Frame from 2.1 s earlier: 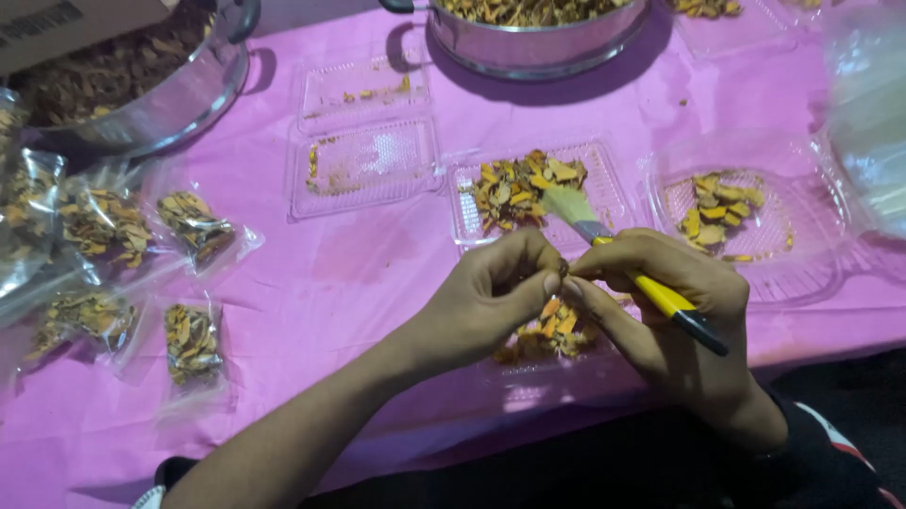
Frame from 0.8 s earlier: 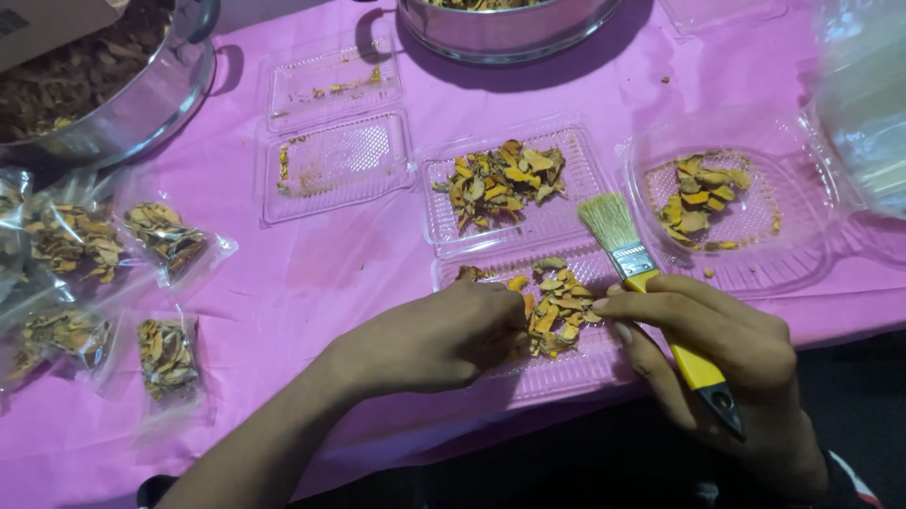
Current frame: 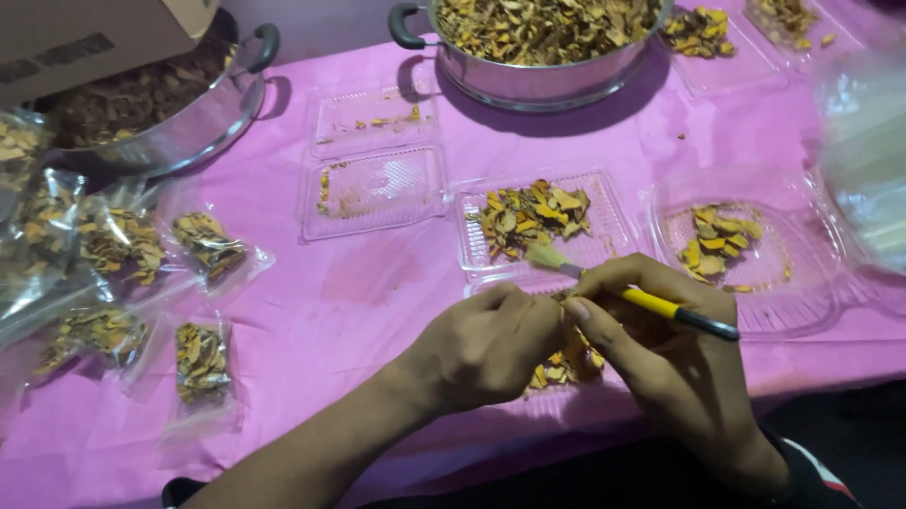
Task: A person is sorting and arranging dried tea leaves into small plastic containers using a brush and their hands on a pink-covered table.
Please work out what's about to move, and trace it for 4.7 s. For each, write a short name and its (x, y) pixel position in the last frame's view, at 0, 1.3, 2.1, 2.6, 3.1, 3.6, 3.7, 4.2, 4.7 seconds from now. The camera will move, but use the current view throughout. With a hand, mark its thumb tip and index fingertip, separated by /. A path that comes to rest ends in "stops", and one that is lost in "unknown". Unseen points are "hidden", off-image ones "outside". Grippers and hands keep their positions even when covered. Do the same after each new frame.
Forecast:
yellow-handled paintbrush: (630, 293) (696, 325) (622, 355) (666, 320) (731, 232) (677, 293) (638, 301) (668, 303) (660, 277)
thin dark dried leaf piece: (561, 297) (540, 282) (533, 274) (529, 267) hidden hidden hidden hidden hidden
left hand: (555, 323)/(554, 318) (533, 282)/(504, 298) (531, 279)/(514, 290) (522, 264)/(508, 280) (535, 287)/(536, 263) (505, 314)/(489, 315) (504, 310)/(491, 312) (559, 278)/(528, 296) (592, 294)/(584, 303)
right hand: (568, 309)/(572, 311) (726, 344)/(645, 280) (616, 350)/(578, 303) (652, 304)/(619, 282) (671, 249)/(672, 230) (652, 311)/(631, 280) (622, 330)/(603, 294) (641, 319)/(629, 299) (612, 292)/(612, 280)

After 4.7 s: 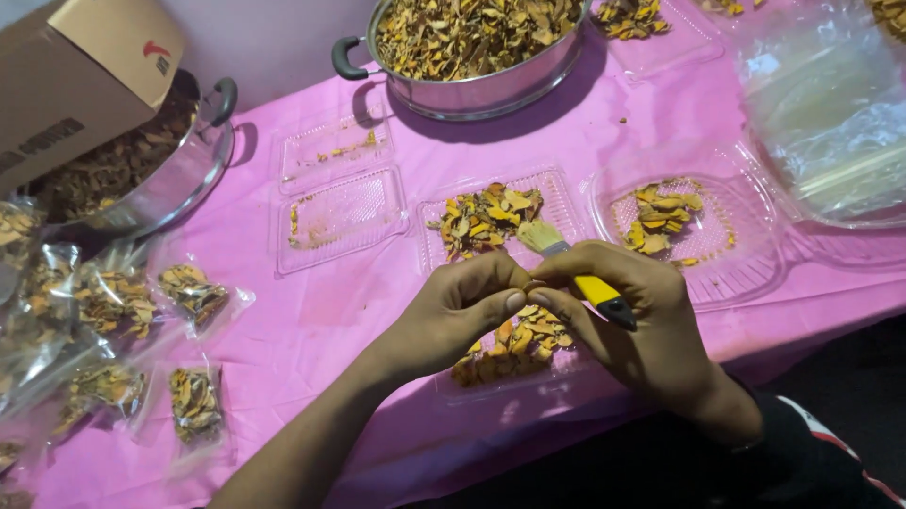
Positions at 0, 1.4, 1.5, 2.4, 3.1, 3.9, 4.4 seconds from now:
yellow-handled paintbrush: (576, 273) (578, 348) (602, 340) (639, 376) (560, 276) (626, 335) (616, 334)
brown dried leaf piece: (531, 288) (487, 288) (493, 284) (497, 279) (510, 288) (494, 283) (497, 276)
left hand: (520, 296)/(522, 305) (487, 282)/(479, 300) (491, 285)/(472, 301) (494, 281)/(485, 298) (492, 295)/(496, 312) (493, 287)/(469, 306) (496, 285)/(473, 301)
right hand: (536, 293)/(534, 281) (576, 383)/(557, 326) (595, 346)/(569, 314) (622, 362)/(597, 339) (532, 313)/(523, 301) (670, 422)/(638, 314) (637, 344)/(593, 319)

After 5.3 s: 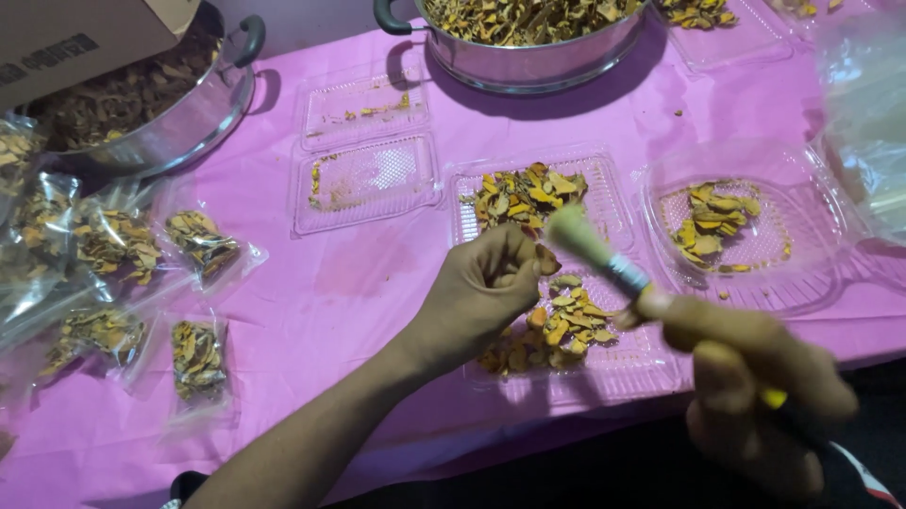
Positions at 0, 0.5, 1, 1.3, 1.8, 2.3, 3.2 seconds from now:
yellow-handled paintbrush: (679, 321) (697, 319) (665, 355) (686, 361) (659, 261) (800, 184) (624, 283)
brown dried leaf piece: (546, 260) (549, 267) (541, 263) (548, 266) (560, 273) (709, 195) hidden
left hand: (546, 269)/(522, 283) (541, 268)/(516, 285) (545, 267)/(517, 289) (546, 272)/(523, 289) (550, 279)/(543, 288) (541, 319)/(515, 322) (550, 299)/(521, 318)
right hand: (705, 365)/(663, 304) (719, 354)/(667, 299) (689, 395)/(629, 347) (729, 408)/(658, 347) (621, 263)/(599, 256) (716, 196)/(722, 195) (567, 310)/(576, 309)

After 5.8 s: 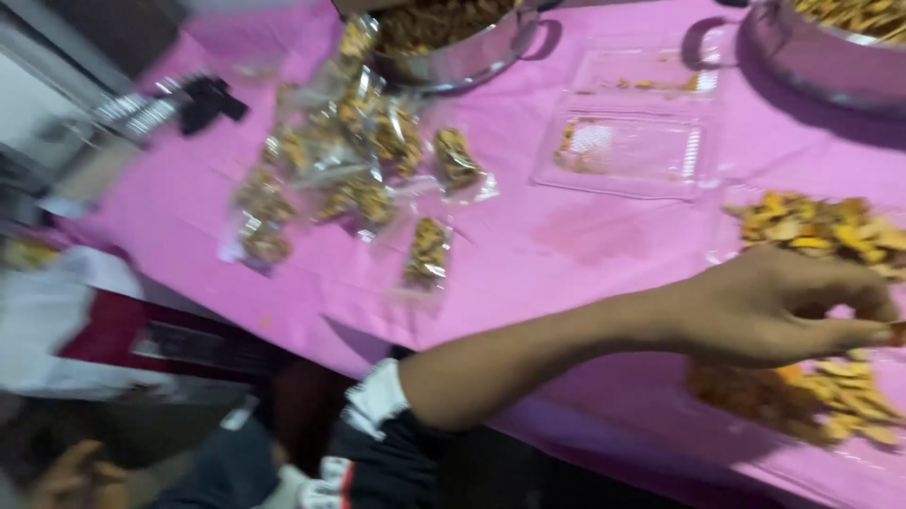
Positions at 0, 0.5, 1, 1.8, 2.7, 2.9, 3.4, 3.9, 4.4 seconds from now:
orange-brown dried leaf piece: (896, 334) (903, 329) outside (883, 295) outside outside (869, 288) (886, 304) hidden
left hand: (879, 345)/(885, 344) (902, 351)/outside (897, 335)/(896, 338) (873, 297)/(820, 308) outside outside (852, 296)/(853, 313) (872, 304)/(842, 321) (878, 376)/(867, 358)

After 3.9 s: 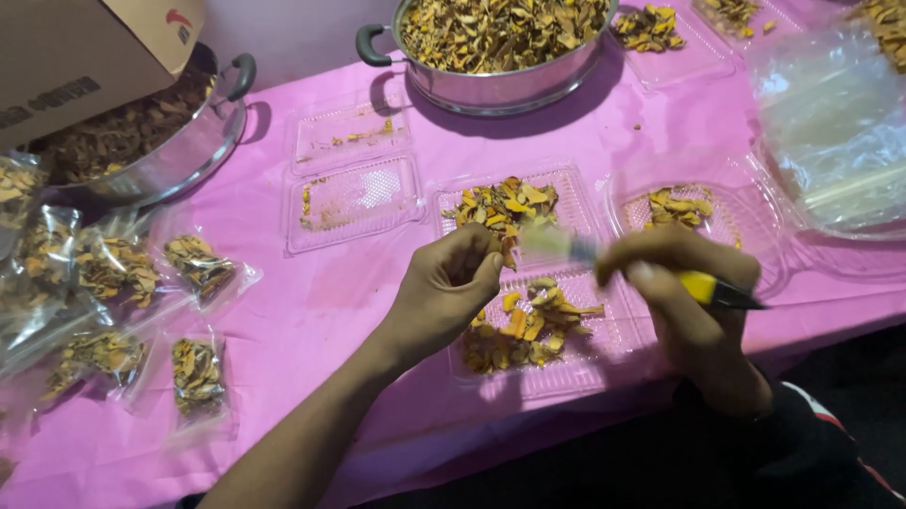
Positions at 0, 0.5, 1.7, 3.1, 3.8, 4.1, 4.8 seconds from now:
yellow-handled paintbrush: (640, 266) (674, 188) (621, 275) (565, 270) (602, 312) (587, 320) (627, 298)
olive-yellow dried leaf piece: hidden hidden hidden (535, 285) (501, 254) (501, 255) (508, 261)
left hand: (503, 259)/(493, 279) (528, 304)/(524, 293) (549, 316)/(537, 303) (526, 283)/(518, 302) (508, 251)/(468, 277) (500, 254)/(465, 277) (496, 254)/(462, 277)
right hand: (630, 277)/(596, 275) (635, 202)/(636, 200) (609, 297)/(590, 280) (565, 308)/(542, 283) (619, 318)/(590, 284) (605, 337)/(577, 308) (635, 315)/(594, 293)

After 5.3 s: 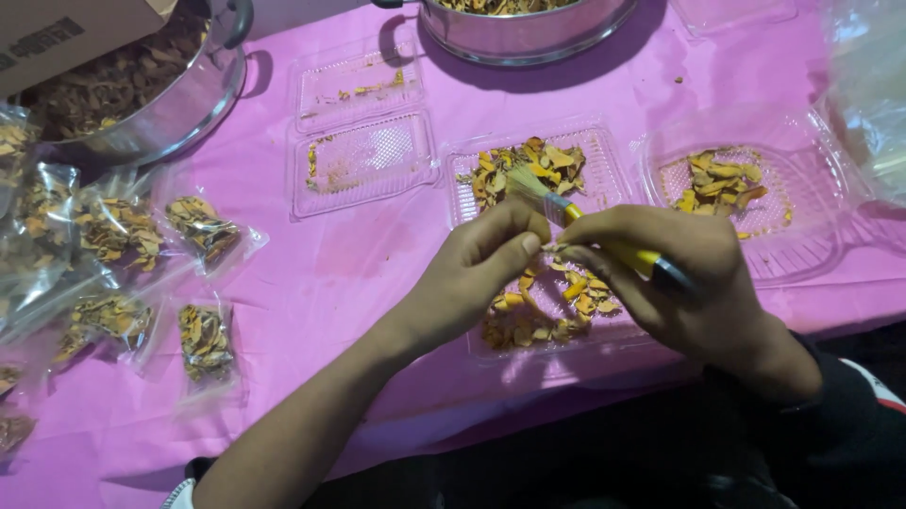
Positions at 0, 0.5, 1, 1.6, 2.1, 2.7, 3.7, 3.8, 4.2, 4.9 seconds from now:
yellow-handled paintbrush: (597, 230) (621, 290) (648, 291) (622, 294) (633, 211) (780, 163) (624, 254) (618, 260) (685, 294) (609, 244)
olive-yellow dried leaf piece: (551, 247) (535, 214) (525, 213) (520, 208) (575, 253) hidden hidden hidden hidden hidden
yellow-tan dried leaf piece: hidden hidden hidden hidden hidden hidden (566, 266) (562, 265) (546, 228) (558, 263)
left hand: (537, 240)/(545, 252) (530, 221)/(514, 244) (519, 220)/(497, 242) (523, 218)/(495, 240) (559, 258)/(567, 263) (498, 304)/(506, 287) (555, 274)/(545, 287) (553, 269)/(542, 283) (532, 234)/(519, 254) (548, 266)/(528, 280)
right hand: (571, 255)/(564, 239) (620, 276)/(620, 296) (656, 325)/(633, 270) (708, 334)/(617, 278) (596, 261)/(591, 220) (739, 186)/(723, 166) (578, 264)/(578, 262) (582, 271)/(583, 265) (718, 328)/(677, 286) (571, 279)/(571, 255)

